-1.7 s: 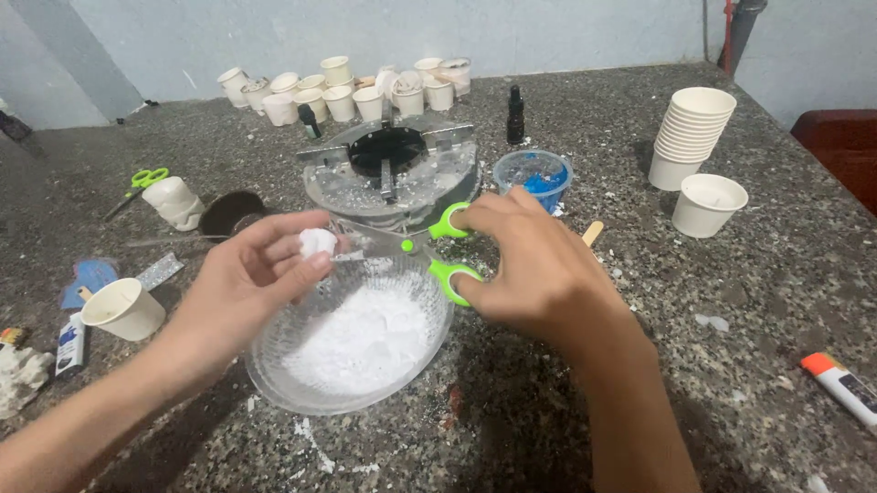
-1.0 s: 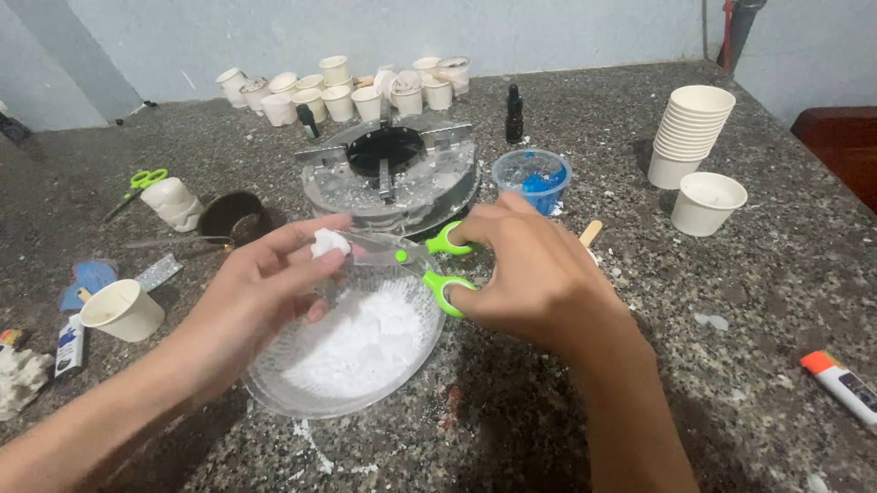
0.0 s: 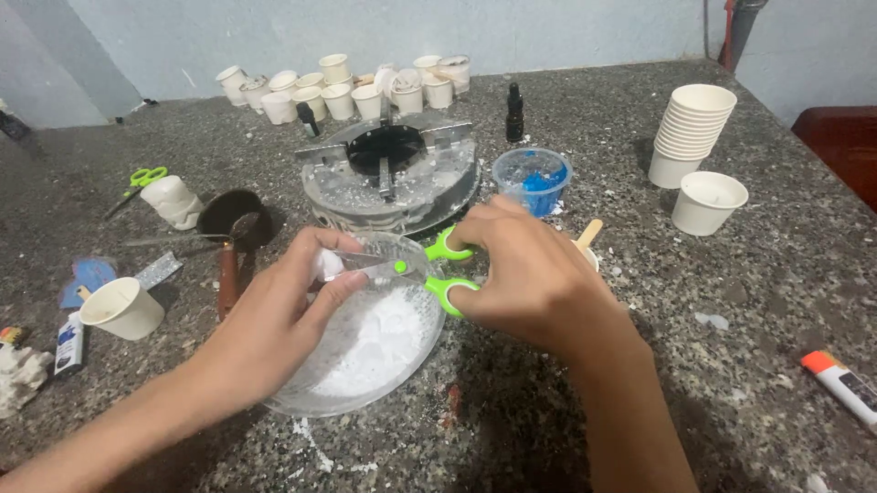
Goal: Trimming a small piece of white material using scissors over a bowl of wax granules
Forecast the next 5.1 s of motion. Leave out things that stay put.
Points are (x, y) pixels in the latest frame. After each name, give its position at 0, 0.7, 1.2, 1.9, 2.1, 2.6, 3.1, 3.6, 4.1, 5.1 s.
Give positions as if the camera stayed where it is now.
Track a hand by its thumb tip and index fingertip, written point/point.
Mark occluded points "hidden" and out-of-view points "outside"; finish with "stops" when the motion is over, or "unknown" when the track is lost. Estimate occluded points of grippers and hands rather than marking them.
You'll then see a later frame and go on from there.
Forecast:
left hand: (357, 279)/(358, 257) (355, 279)/(347, 262) (357, 285)/(343, 271) (358, 281)/(346, 219) (362, 285)/(355, 224) (364, 276)/(368, 242) (362, 271)/(359, 265) (364, 275)/(346, 287) (365, 277)/(338, 293) (353, 264)/(363, 231)
right hand: (457, 295)/(453, 255) (456, 300)/(446, 254) (460, 296)/(450, 252) (451, 297)/(452, 243) (450, 296)/(450, 244) (451, 300)/(450, 238) (453, 290)/(450, 261) (459, 286)/(452, 258) (461, 284)/(457, 265) (448, 299)/(450, 243)

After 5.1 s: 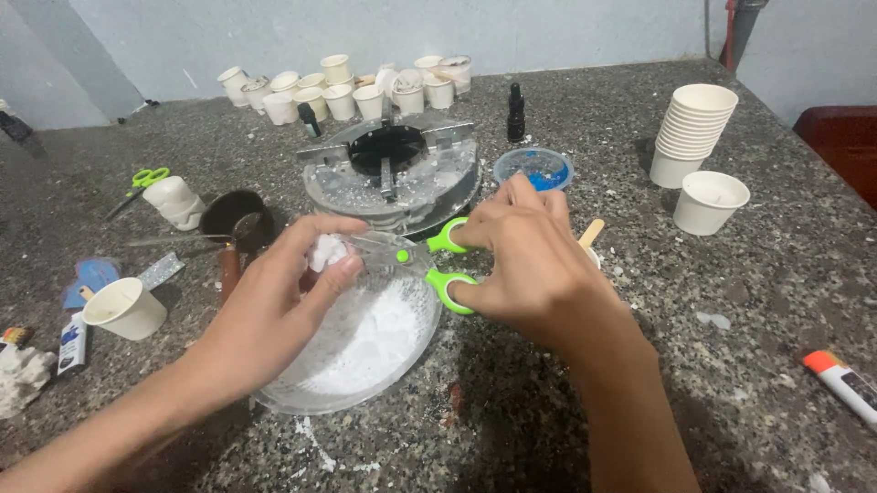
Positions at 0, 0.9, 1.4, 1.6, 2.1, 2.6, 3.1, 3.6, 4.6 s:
green-handled scissors: (417, 259) (412, 262) (413, 266) (415, 266) (411, 263) (407, 265) (404, 259) (404, 265) (398, 266)
small white wax piece: (327, 252) (317, 261) (309, 269) (307, 271) (320, 256) (321, 255) (307, 253) (300, 265) (307, 265)
left hand: (355, 264)/(365, 231) (350, 263)/(361, 252) (359, 273)/(360, 265) (362, 279)/(362, 271) (360, 274)/(368, 233) (348, 265)/(355, 246) (344, 256)/(347, 251) (358, 285)/(349, 259) (345, 268)/(342, 261)
right hand: (449, 299)/(451, 243) (453, 286)/(482, 288) (456, 286)/(469, 284) (455, 284)/(468, 285) (449, 297)/(448, 244) (449, 298)/(486, 294) (452, 285)/(496, 293) (448, 292)/(472, 295) (449, 284)/(478, 290)

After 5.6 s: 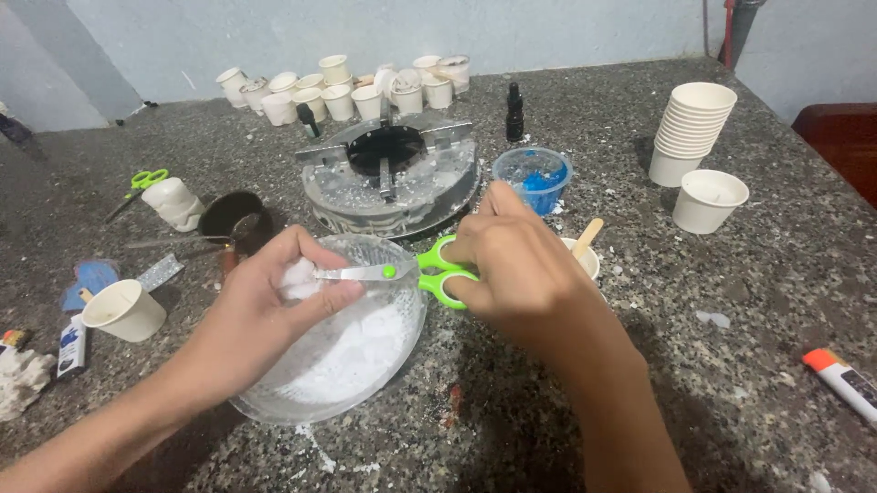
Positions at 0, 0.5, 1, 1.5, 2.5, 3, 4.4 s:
small white wax piece: (299, 278) (311, 260) (302, 266) (296, 269) (305, 262) (301, 263) (292, 271)
left hand: (356, 291)/(337, 279) (342, 267)/(349, 238) (339, 269)/(341, 263) (347, 270)/(341, 264) (340, 268)/(347, 250) (342, 266)/(342, 264) (309, 280)/(334, 224)
right hand: (446, 293)/(487, 307) (445, 304)/(462, 297) (449, 283)/(478, 294) (446, 284)/(482, 299) (441, 284)/(457, 289) (436, 285)/(478, 301) (444, 306)/(460, 297)

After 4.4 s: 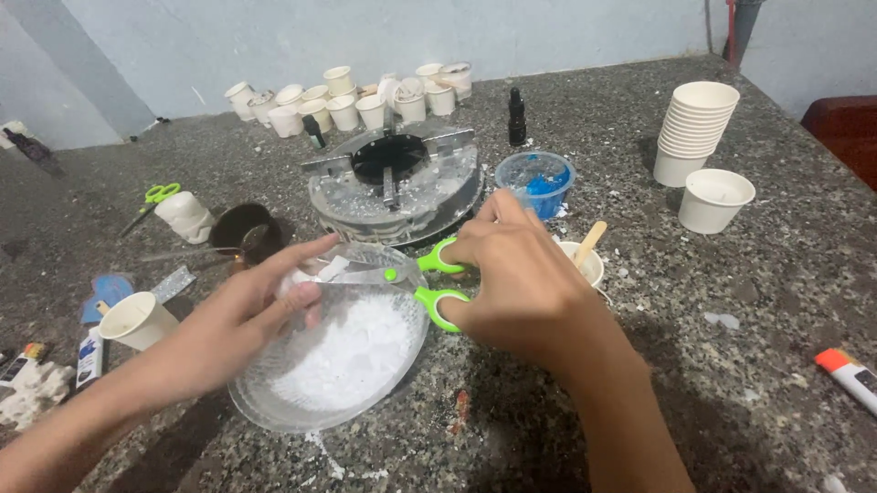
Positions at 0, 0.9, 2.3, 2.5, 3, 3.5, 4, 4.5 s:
green-handled scissors: (406, 277) (405, 279) (410, 282) (406, 285) (408, 289) (411, 289) (458, 217) (462, 215)
clear bowl of wax granules: (329, 340) (329, 340) (329, 340) (329, 340) (329, 340) (329, 340) (329, 340) (275, 392)
small white wax piece: (299, 281) (303, 296) (325, 273) (324, 273) (300, 280) (276, 288) hidden hidden
left hand: (315, 289)/(338, 234) (341, 302)/(352, 314) (318, 272)/(350, 298) (317, 272)/(340, 310) (321, 284)/(322, 323) (317, 289)/(340, 287) (336, 303)/(357, 282) (369, 290)/(355, 285)
right hand: (446, 313)/(463, 303) (447, 313)/(450, 270) (449, 315)/(456, 287) (450, 315)/(480, 318) (457, 312)/(473, 317) (464, 308)/(457, 292) (485, 247)/(490, 228) (486, 244)/(493, 233)

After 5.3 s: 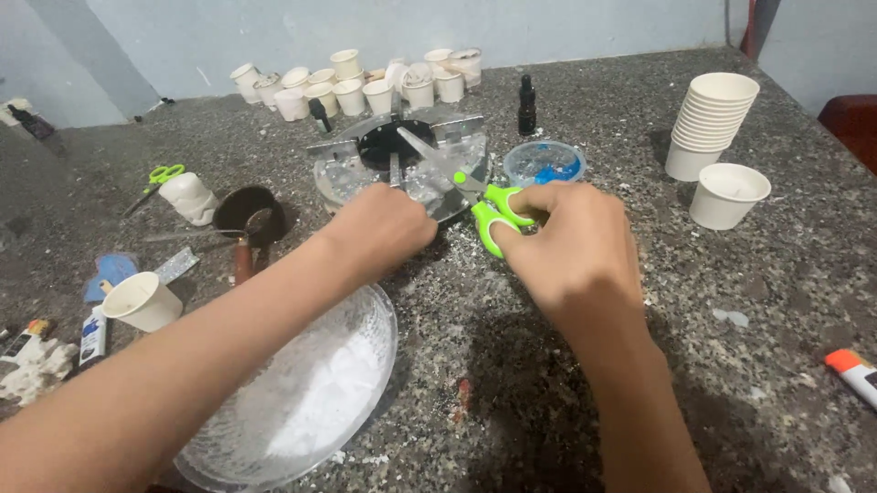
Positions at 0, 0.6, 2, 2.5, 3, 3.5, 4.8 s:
green-handled scissors: (473, 192) (457, 204) (407, 264) (410, 262) (405, 269) (408, 269) (411, 276)
small white wax piece: hidden hidden (301, 267) (323, 267) (315, 266) (311, 257) (307, 270)
left hand: (393, 234)/(398, 241) (277, 308)/(287, 311) (312, 276)/(350, 235) (325, 267)/(365, 271) (311, 262)/(351, 245) (311, 257)/(343, 233) (312, 268)/(350, 247)
right hand: (503, 230)/(508, 213) (485, 237)/(486, 228) (454, 292)/(447, 261) (455, 293)/(463, 289) (454, 297)/(465, 300) (449, 304)/(456, 278) (461, 302)/(471, 301)

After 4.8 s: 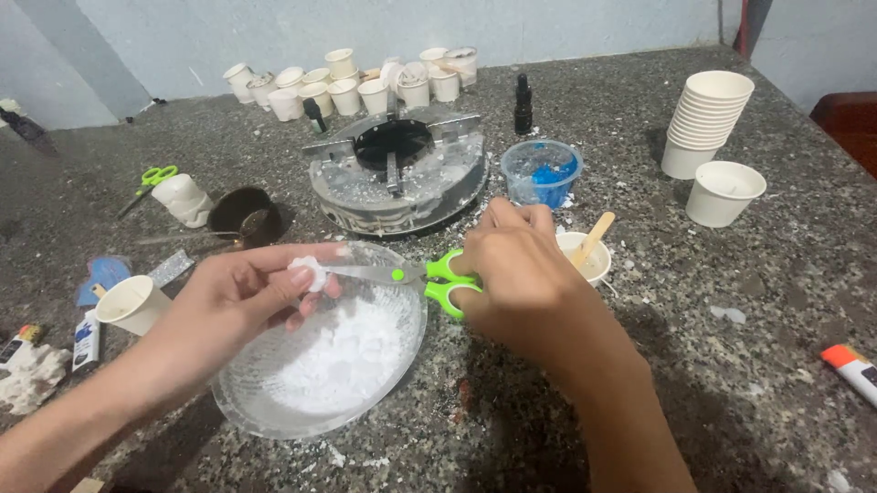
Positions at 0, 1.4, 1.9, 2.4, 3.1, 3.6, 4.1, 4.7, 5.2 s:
green-handled scissors: (412, 278) (403, 280) stops
small white wax piece: (307, 273) (314, 271) (306, 280) (302, 281) (296, 284) (287, 280) (288, 278) (303, 274) (305, 272)
left hand: (312, 271)/(350, 249) (337, 284)/(354, 240) (332, 302)/(336, 280) (332, 300)/(322, 289) (331, 298)/(318, 288) (323, 292)/(307, 277) (324, 284)/(308, 274) (335, 292)/(331, 223) (339, 289)/(352, 256)
right hand: (463, 304)/(473, 303) (449, 318)/(466, 305) (448, 314)/(472, 320) (448, 308)/(470, 312) (446, 312)/(465, 315) (440, 313)/(438, 275) (441, 311)/(439, 275) (443, 317)/(478, 315) (441, 325)/(473, 318)

